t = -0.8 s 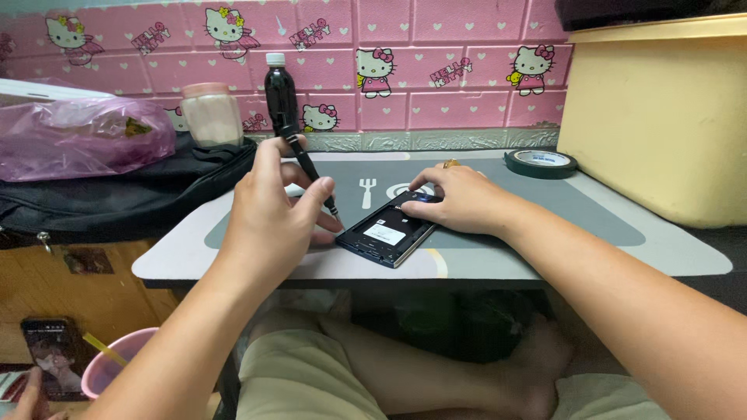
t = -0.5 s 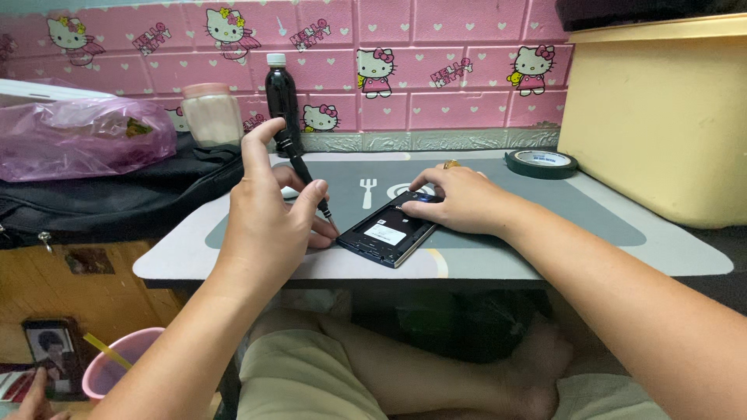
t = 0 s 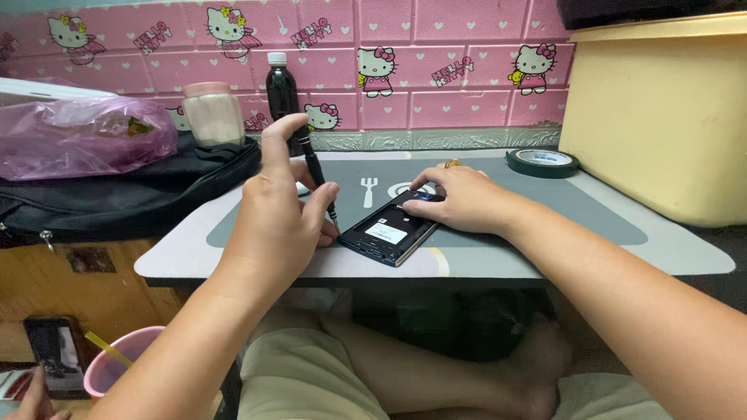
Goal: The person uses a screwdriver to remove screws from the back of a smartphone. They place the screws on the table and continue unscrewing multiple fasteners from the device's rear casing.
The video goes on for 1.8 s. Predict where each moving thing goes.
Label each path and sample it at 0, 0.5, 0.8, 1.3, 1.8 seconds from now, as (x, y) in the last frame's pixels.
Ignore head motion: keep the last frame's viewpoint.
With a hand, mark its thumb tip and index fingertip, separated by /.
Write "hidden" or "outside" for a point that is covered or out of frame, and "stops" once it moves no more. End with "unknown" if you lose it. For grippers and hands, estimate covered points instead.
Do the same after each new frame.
black precision screwdriver: (316, 173) (334, 168) (334, 168) (331, 169) (295, 157)
left hand: (330, 190)/(310, 123) (334, 186)/(335, 119) (334, 182)/(335, 118) (332, 183)/(332, 117) (306, 171)/(285, 116)

